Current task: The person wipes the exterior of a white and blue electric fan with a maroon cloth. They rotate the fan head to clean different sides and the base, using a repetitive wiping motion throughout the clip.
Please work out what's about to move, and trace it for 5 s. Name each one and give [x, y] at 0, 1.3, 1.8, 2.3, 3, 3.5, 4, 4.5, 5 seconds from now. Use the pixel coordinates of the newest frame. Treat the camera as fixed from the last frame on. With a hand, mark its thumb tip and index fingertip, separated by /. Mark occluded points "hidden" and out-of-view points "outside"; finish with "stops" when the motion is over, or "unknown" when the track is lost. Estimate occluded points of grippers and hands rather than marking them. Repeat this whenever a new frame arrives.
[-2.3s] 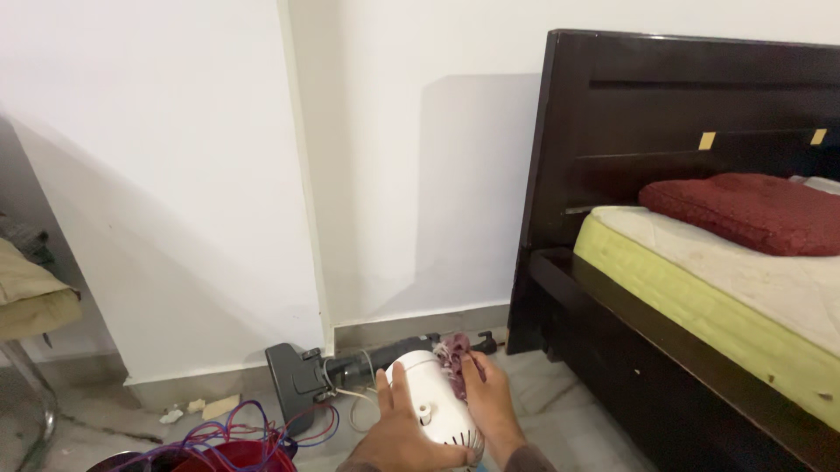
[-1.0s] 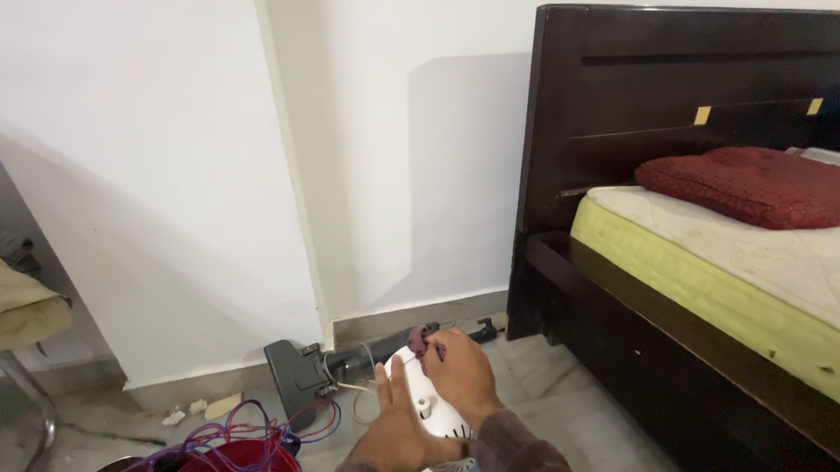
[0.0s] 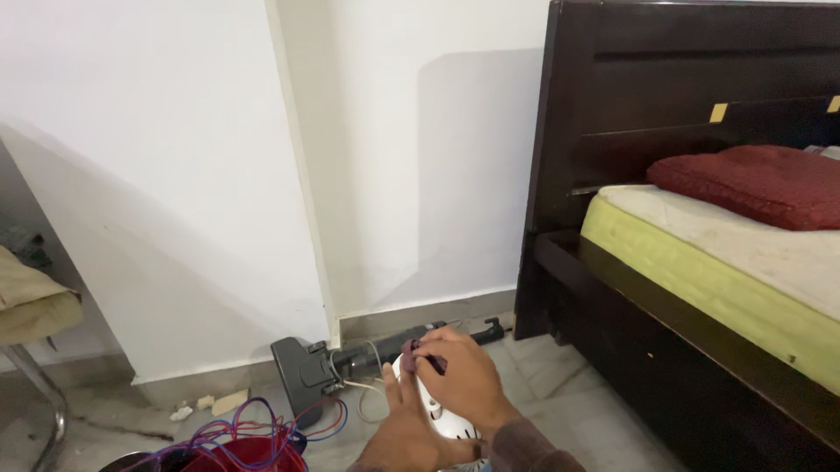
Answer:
maroon cloth: [411, 355] [446, 346] [420, 350] [436, 341] [438, 342] [438, 342] [446, 353] [458, 384] [454, 366]
left hand: [483, 452]/[391, 357] [482, 453]/[393, 360] [478, 451]/[393, 359] [481, 452]/[392, 359] [484, 453]/[393, 360] [486, 454]/[393, 360] [474, 441]/[393, 354] [462, 456]/[398, 357] [470, 451]/[395, 357]
right hand: [422, 359]/[416, 353] [452, 345]/[440, 340] [435, 354]/[419, 351] [447, 346]/[432, 342] [448, 346]/[434, 342] [446, 347]/[434, 343] [457, 358]/[444, 353] [474, 393]/[455, 388] [471, 374]/[449, 368]

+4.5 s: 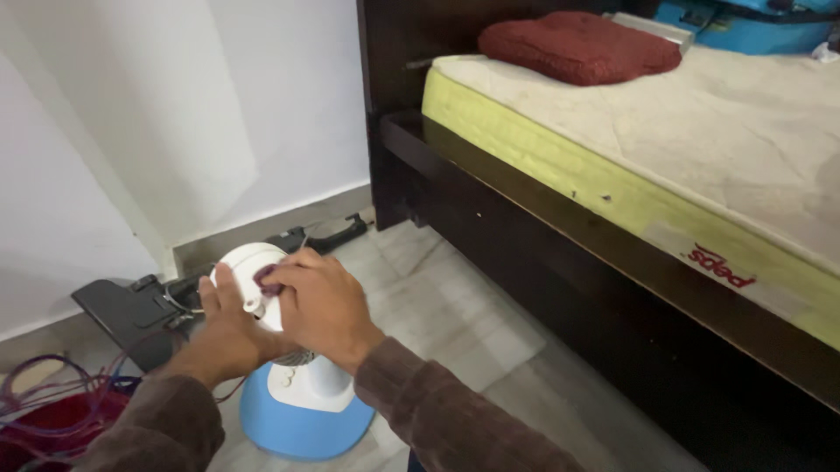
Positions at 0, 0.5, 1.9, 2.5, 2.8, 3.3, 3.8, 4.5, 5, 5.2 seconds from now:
maroon cloth: [268, 278] [263, 261] [275, 272] [262, 238] [217, 261] [226, 251] [269, 271] [250, 234] [262, 276] [253, 270]
white and blue electric fan: [273, 325] [272, 314] [271, 310] [269, 308] [268, 312] [267, 309] [266, 308] [269, 302] [263, 311] [263, 310]
left hand: [304, 345]/[217, 269] [307, 337]/[207, 269] [301, 336]/[202, 270] [306, 337]/[199, 271] stops
right hand: [287, 282]/[266, 283] [284, 264]/[259, 264] [293, 286]/[271, 280] [269, 242]/[254, 239] [237, 257]/[219, 261] [236, 255]/[220, 257] [295, 281]/[270, 275] [258, 242]/[240, 237] [288, 293]/[263, 278] [275, 273]/[250, 261]

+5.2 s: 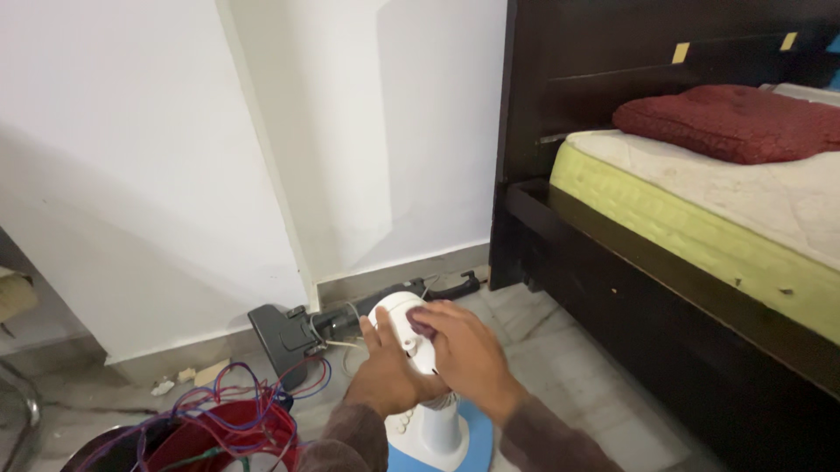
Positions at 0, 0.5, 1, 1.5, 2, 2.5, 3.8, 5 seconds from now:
maroon cloth: [420, 321] [401, 293] [409, 296] [440, 327] [414, 323] [400, 308] [402, 294] [393, 303]
right hand: [439, 327]/[417, 312] [415, 296]/[398, 291] [425, 304]/[408, 292] [454, 310]/[438, 296] [422, 339]/[405, 318] [406, 313]/[396, 303] [409, 292]/[405, 294] [403, 301]/[396, 288]

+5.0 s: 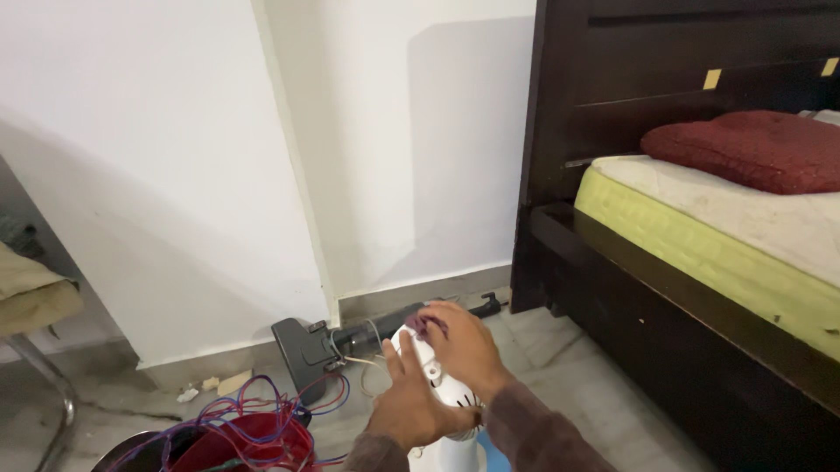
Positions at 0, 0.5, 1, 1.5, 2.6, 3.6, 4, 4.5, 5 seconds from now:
maroon cloth: [419, 324] [459, 356] [421, 331] [419, 321] [440, 311] [426, 323] [413, 323] [417, 324] [432, 317]
right hand: [429, 322]/[422, 309] [475, 363]/[464, 349] [430, 328]/[418, 320] [431, 318]/[426, 311] [446, 311]/[443, 319] [436, 323]/[433, 312] [417, 318]/[412, 323] [424, 317]/[420, 314] [436, 314]/[434, 312]

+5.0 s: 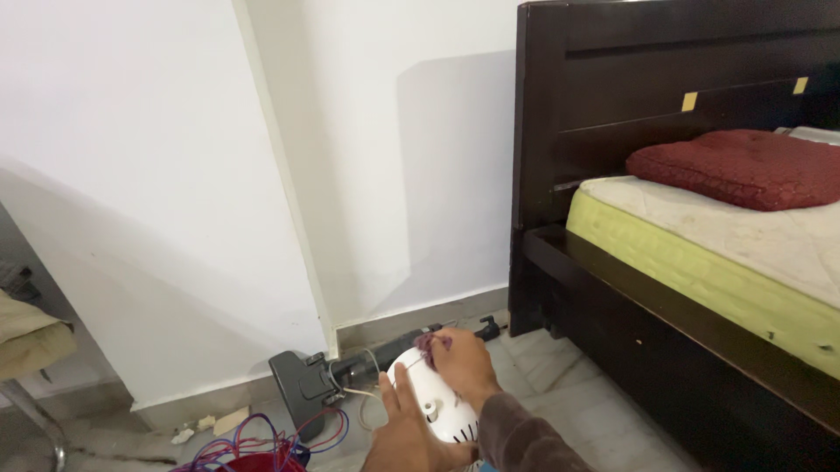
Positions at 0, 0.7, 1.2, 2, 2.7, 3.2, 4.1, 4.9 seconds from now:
maroon cloth: [428, 345] [434, 355] [453, 357] [447, 382] [411, 356] [417, 358] [397, 365] [432, 365]
left hand: [479, 453]/[385, 367] [478, 451]/[388, 362] [474, 446]/[388, 363] [478, 448]/[392, 364] [475, 449]/[392, 366] [474, 453]/[397, 364] [473, 435]/[390, 361] [474, 448]/[391, 360]
right hand: [431, 341]/[429, 339] [444, 348]/[442, 343] [462, 348]/[456, 349] [463, 399]/[451, 367] [420, 355]/[407, 347] [432, 360]/[421, 347] [416, 358]/[400, 350] [448, 374]/[430, 361]

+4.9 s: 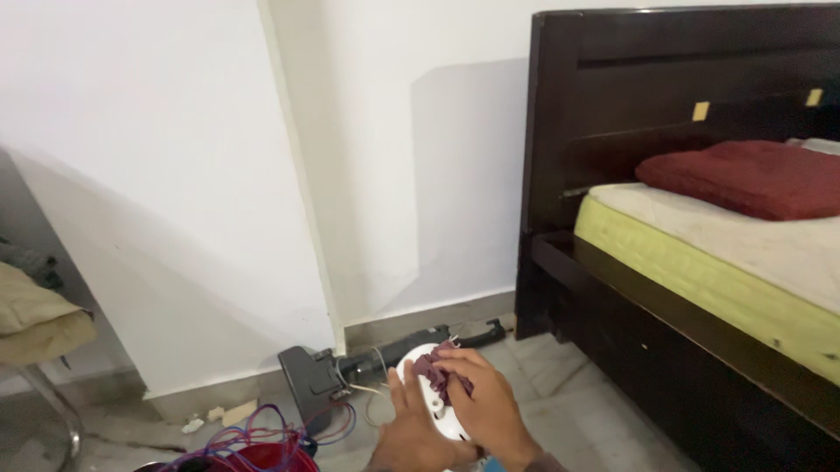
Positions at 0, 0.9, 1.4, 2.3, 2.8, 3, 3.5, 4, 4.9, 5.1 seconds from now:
maroon cloth: [438, 370] [434, 371] [454, 393] [471, 386] [414, 385] [429, 358] [438, 359] [431, 362] [385, 390] [419, 354]
white and blue electric fan: [442, 410] [437, 432] [434, 431] [447, 430] [442, 439] [443, 427] [443, 428] [443, 427] [443, 439] [443, 423]
left hand: [477, 453]/[398, 363] [473, 463]/[397, 377] [466, 467]/[403, 379] outside/[392, 377] stops
right hand: [453, 379]/[437, 365] [450, 373]/[438, 363] [471, 394]/[464, 377] [479, 392]/[465, 389] [424, 376]/[411, 364] [442, 358]/[434, 357] [445, 360]/[432, 351] [443, 361]/[428, 351] [406, 379]/[385, 379] [434, 352]/[421, 352]

